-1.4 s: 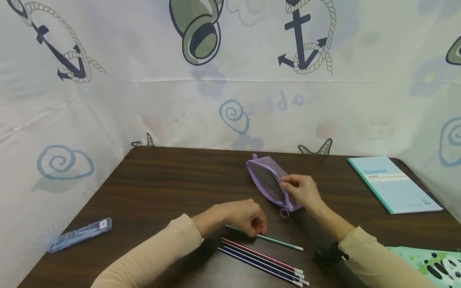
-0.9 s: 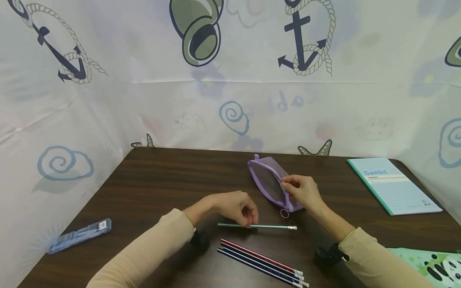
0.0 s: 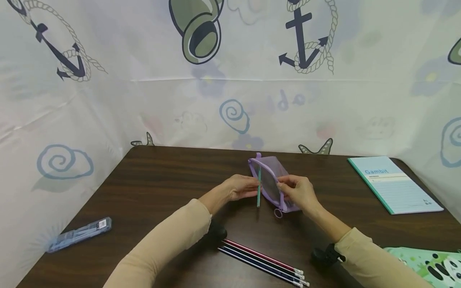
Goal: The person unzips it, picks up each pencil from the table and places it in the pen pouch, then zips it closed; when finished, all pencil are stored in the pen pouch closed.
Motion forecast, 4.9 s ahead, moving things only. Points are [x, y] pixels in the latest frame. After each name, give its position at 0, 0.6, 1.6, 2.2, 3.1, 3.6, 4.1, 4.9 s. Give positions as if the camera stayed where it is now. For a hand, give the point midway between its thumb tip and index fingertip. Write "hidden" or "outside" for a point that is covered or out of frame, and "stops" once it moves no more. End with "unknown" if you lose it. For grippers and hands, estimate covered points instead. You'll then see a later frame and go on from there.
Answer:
teal pencil: [259, 186] [268, 190] hidden hidden hidden hidden hidden hidden
red pencil: [262, 255] [262, 255] [262, 255] [262, 255] [259, 244] [260, 245] [250, 225] [258, 189]
left hand: [254, 182] [262, 183] [265, 189] [257, 244] [250, 243] [249, 243] [241, 226] [254, 181]

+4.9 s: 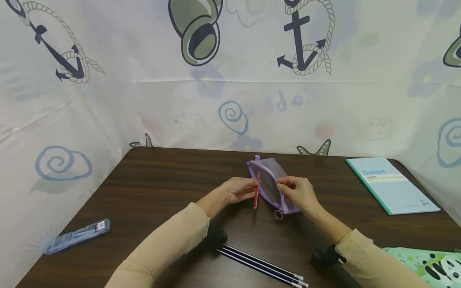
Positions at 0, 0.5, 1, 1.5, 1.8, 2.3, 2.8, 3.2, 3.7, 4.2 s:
red pencil: [257, 190] [268, 194] [272, 195] [275, 194] [276, 193] hidden hidden hidden hidden hidden
black striped pencil: [261, 261] [261, 261] [261, 261] [261, 261] [261, 261] [261, 261] [261, 261] [261, 261] [256, 248] [247, 222]
left hand: [253, 182] [260, 181] [261, 179] [262, 180] [263, 181] [266, 183] [267, 223] [254, 256] [248, 247] [241, 223]

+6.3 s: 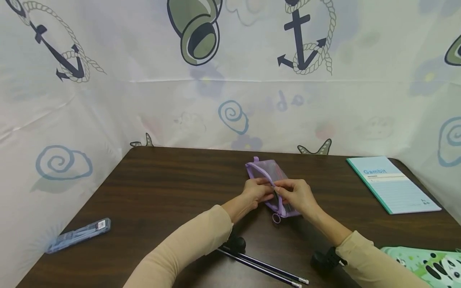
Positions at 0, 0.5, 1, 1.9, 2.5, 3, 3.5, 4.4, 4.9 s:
navy striped pencil: [266, 265] [266, 265] [266, 265] [262, 246] [248, 194] [266, 191] [274, 194] hidden hidden
left hand: [266, 185] [266, 212] [257, 259] [251, 243] [244, 193] [259, 182] [262, 180] [262, 235] [253, 262]

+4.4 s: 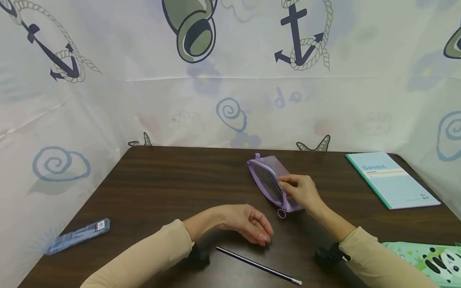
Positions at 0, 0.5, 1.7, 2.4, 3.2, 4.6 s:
navy striped pencil: [259, 265] [259, 265] [256, 238] [260, 190] [276, 193] [278, 191]
left hand: [262, 233] [252, 261] [247, 239] [253, 183] [263, 180] [267, 185]

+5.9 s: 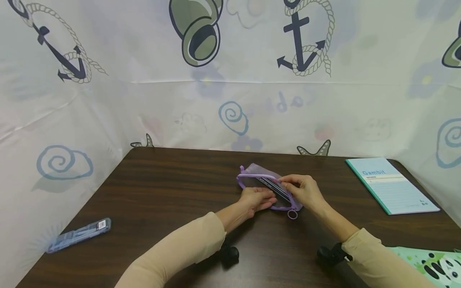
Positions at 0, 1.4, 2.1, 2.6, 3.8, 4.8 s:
left hand: [267, 192] [241, 181] [241, 179] [241, 180] [237, 182] [234, 182]
right hand: [275, 183] [281, 186] [282, 191] [288, 191] [299, 195] [299, 193]

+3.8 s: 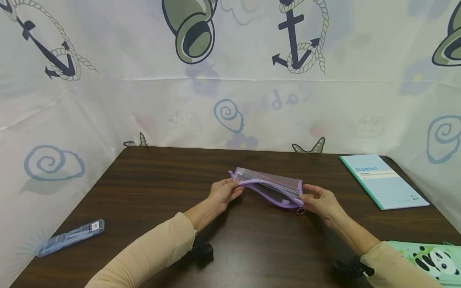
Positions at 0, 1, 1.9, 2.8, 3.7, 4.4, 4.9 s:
purple mesh pen pouch: [269, 187] [269, 186] [267, 181] [265, 180] stops
left hand: [233, 180] [230, 180] [220, 172] [281, 204] [282, 202] [272, 197] [261, 192]
right hand: [295, 192] [295, 190] [294, 189] [290, 190] [290, 189] [290, 187] [287, 184]

